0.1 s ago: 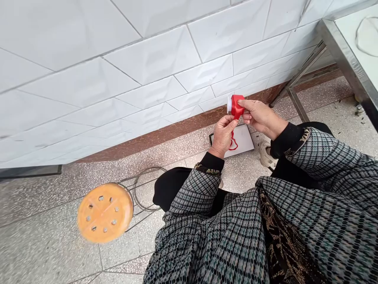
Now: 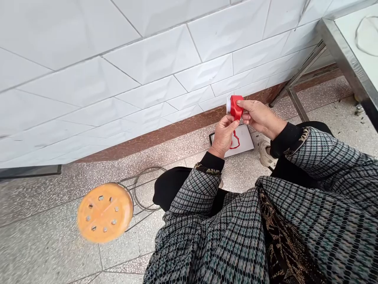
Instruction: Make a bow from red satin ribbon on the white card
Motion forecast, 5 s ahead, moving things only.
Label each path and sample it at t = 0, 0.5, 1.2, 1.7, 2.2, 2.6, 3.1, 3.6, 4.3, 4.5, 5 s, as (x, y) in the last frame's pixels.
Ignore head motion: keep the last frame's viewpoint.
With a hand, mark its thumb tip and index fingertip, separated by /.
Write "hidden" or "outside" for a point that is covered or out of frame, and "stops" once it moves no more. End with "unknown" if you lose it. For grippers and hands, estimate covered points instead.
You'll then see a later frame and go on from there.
red satin ribbon on white spool: (235, 106) (235, 106) (235, 108) (236, 107) (235, 109) (234, 110) (233, 115) (231, 118) (236, 109) stops
left hand: (240, 120)/(233, 122) (239, 121)/(235, 119) (236, 122)/(230, 121) (232, 124)/(226, 121) (237, 120)/(234, 123) (238, 121)/(236, 127) (240, 125)/(229, 110) unknown
right hand: (234, 103)/(241, 107) (234, 101)/(240, 106) (235, 102)/(239, 105) (237, 101)/(239, 103) (237, 104)/(239, 105) (236, 105)/(239, 105) (236, 109)/(238, 108) (233, 114)/(234, 115) (236, 104)/(240, 109) stops

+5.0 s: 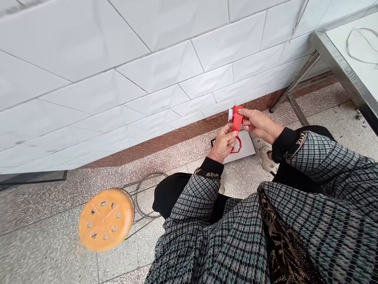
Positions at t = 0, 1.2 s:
red satin ribbon on white spool: (236, 115) (234, 125)
left hand: (240, 132)/(235, 127) (240, 134)/(230, 116)

